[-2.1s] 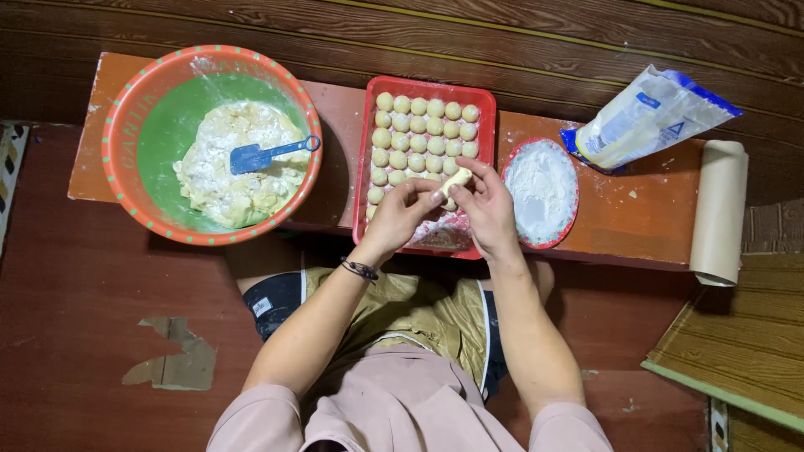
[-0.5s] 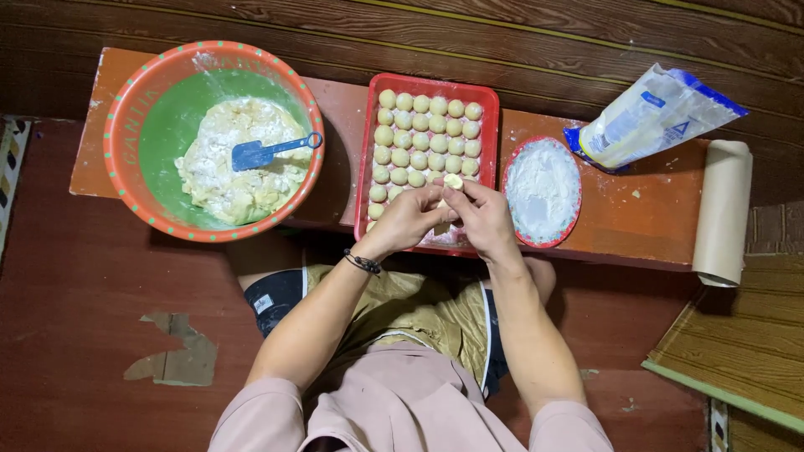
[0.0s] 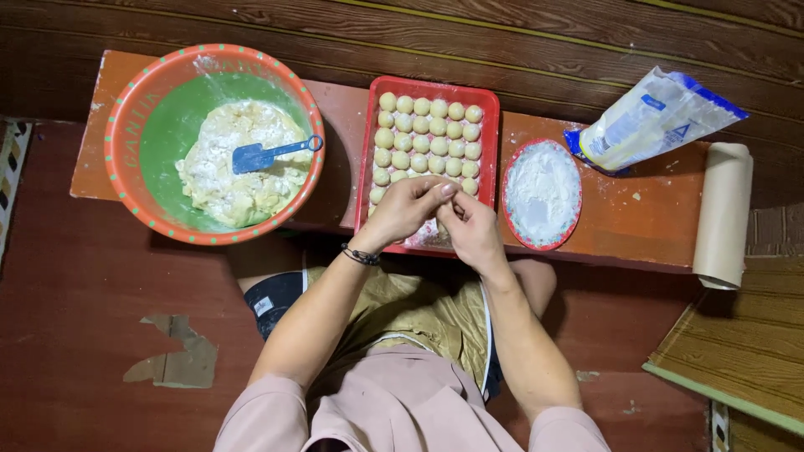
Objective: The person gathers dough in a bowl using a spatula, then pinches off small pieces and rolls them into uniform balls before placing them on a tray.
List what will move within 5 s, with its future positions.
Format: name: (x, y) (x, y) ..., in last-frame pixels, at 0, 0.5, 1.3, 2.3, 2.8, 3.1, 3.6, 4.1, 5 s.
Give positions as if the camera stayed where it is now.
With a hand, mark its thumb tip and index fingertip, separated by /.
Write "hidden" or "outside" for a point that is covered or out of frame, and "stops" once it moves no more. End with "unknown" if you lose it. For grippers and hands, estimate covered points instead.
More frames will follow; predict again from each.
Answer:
small pale dough piece: (455, 185) (458, 184) (448, 216) (436, 204) (441, 198) (446, 194) (445, 189) (445, 191) (446, 183)
left hand: (451, 187)/(459, 189) (433, 185)/(440, 164) (444, 181)/(444, 187) (437, 182)/(435, 172) (437, 185)/(435, 174) (442, 192)/(439, 176) (441, 188)/(438, 176) (440, 194)/(436, 177) (435, 188)/(432, 175)
right hand: (443, 210)/(439, 214) (475, 182)/(475, 177) (447, 194)/(449, 179) (444, 190)/(448, 178) (444, 195)/(451, 183) (449, 194)/(455, 179) (450, 195)/(455, 181) (454, 194)/(457, 181) (457, 192)/(461, 177)

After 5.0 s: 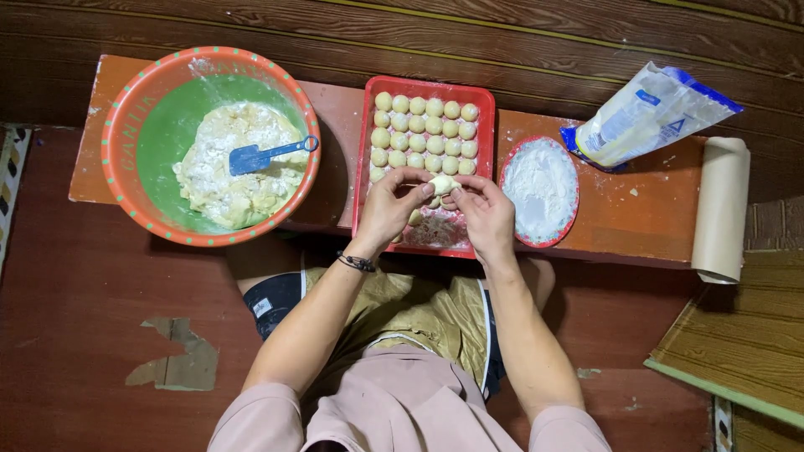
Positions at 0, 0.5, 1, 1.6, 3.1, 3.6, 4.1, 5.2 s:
left hand: (431, 189)/(428, 176) (428, 186)/(427, 180) (434, 190)/(432, 182) (441, 204)/(440, 170) (438, 182)/(455, 165) (384, 159)/(428, 150) (429, 167)/(445, 132) (394, 144)/(439, 128)
right hand: (454, 193)/(458, 178) (451, 190)/(456, 177) (462, 184)/(464, 177) (449, 199)/(446, 182) (429, 191)/(439, 139) (380, 246)/(392, 167) (398, 199)/(398, 123) (421, 188)/(429, 120)

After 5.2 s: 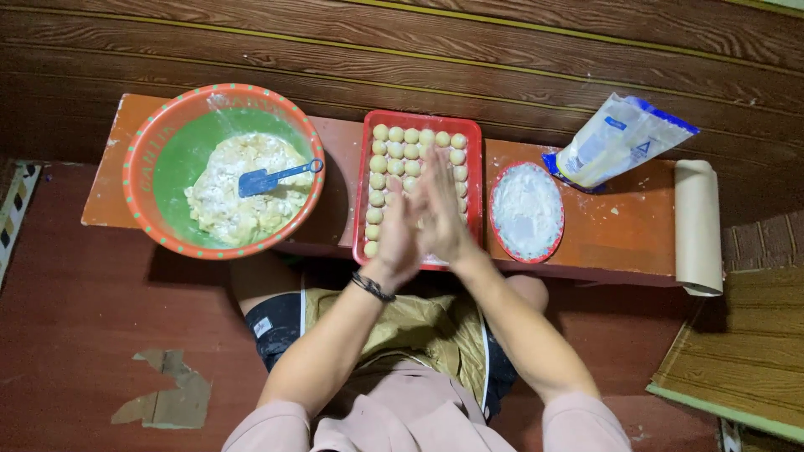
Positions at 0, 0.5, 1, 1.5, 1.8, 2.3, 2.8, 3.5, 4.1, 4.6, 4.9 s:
left hand: (391, 167)/(430, 155) (420, 196)/(439, 187) (399, 187)/(441, 189) (368, 217)/(398, 168) (414, 180)/(436, 168) (393, 190)/(436, 166) (380, 177)/(435, 165) (394, 175)/(432, 163) (406, 194)/(440, 179) (384, 174)/(430, 169) (396, 177)/(445, 170)
right hand: (416, 205)/(422, 146) (442, 164)/(452, 118) (419, 204)/(427, 138) (391, 222)/(407, 153) (420, 207)/(427, 134) (422, 199)/(430, 136) (372, 264)/(386, 177) (383, 236)/(398, 165) (424, 188)/(431, 138) (376, 252)/(378, 178) (387, 244)/(390, 175)

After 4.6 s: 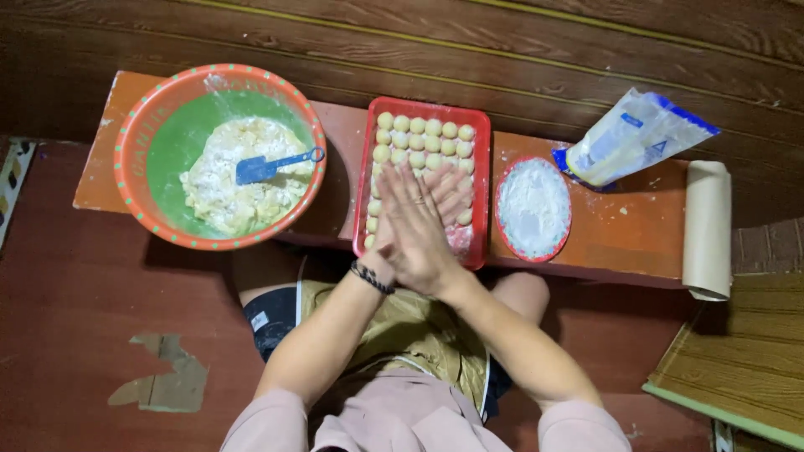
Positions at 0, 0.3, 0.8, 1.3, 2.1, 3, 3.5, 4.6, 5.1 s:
left hand: (392, 171)/(439, 166) (404, 174)/(455, 168) (391, 179)/(437, 172) (445, 204)/(452, 180) (390, 182)/(431, 170) (439, 201)/(481, 197) (431, 205)/(451, 196) (407, 179)/(440, 173) (445, 197)/(462, 180)
right hand: (382, 252)/(385, 175) (393, 244)/(399, 172) (390, 231)/(399, 181) (487, 166)/(468, 121) (420, 203)/(417, 160) (413, 227)/(408, 161) (418, 222)/(415, 158) (415, 219)/(412, 190) (499, 161)/(489, 105)

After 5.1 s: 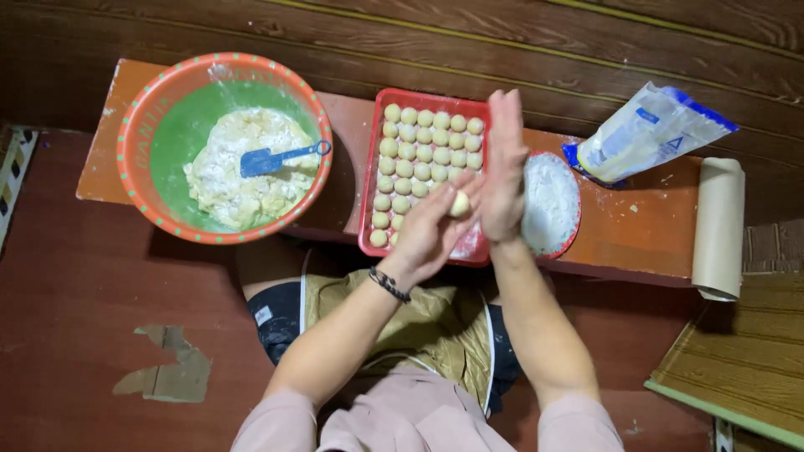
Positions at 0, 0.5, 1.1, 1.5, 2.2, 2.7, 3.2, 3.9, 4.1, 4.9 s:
small pale dough piece: (459, 203) (448, 204) (435, 204) (432, 206) (428, 210) (433, 239) (429, 248) (435, 246) (427, 248) (422, 252)
left hand: (452, 188)/(470, 171) (429, 200)/(450, 191) (420, 162)/(458, 164) (419, 179)/(438, 162) (412, 174)/(436, 193) (425, 202)/(457, 216) (422, 206)/(452, 219) (378, 213)/(383, 205) (378, 224)/(383, 211) (386, 249)/(377, 241)
right hand: (511, 152)/(501, 93) (410, 211)/(423, 154) (440, 182)/(450, 119) (419, 211)/(442, 152) (447, 222)/(457, 188) (423, 247)/(432, 225) (418, 257)/(428, 229) (430, 254)/(434, 235) (420, 256)/(427, 240) (425, 262)/(430, 248)

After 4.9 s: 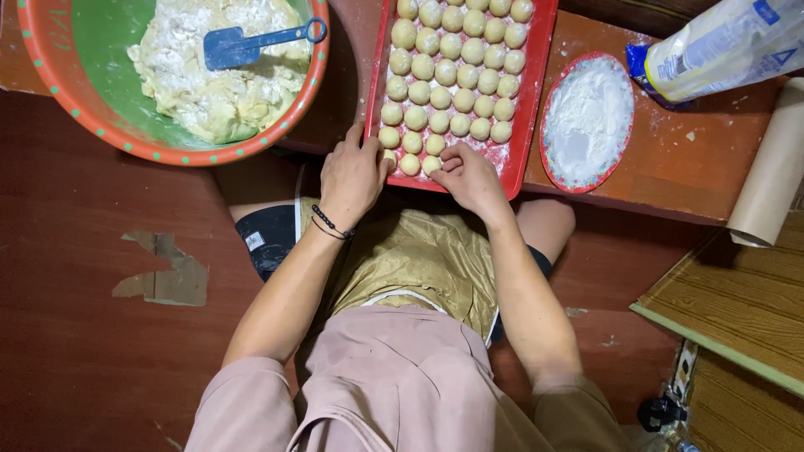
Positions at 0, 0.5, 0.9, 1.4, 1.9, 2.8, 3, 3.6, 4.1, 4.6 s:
blue plastic spatula: (254, 44) (254, 44) (254, 44) (254, 44) (254, 44) (254, 44) (217, 19) outside outside (191, 27)
left hand: (388, 163)/(377, 152) (390, 161)/(380, 153) (391, 159)/(384, 152) (391, 158)/(387, 149) (402, 107)/(422, 96) (142, 45)/outside (191, 90)/(142, 63) (180, 72)/(153, 52) (161, 57)/(143, 44) (144, 62)/(129, 50)
right hand: (434, 178)/(441, 160) (429, 175)/(442, 165) (434, 177)/(445, 165) (436, 175)/(448, 162) (426, 155)/(430, 107) (235, 70)/(205, 6) (223, 31)/(228, 5) (182, 4)/outside (187, 12)/outside (199, 33)/(197, 37)

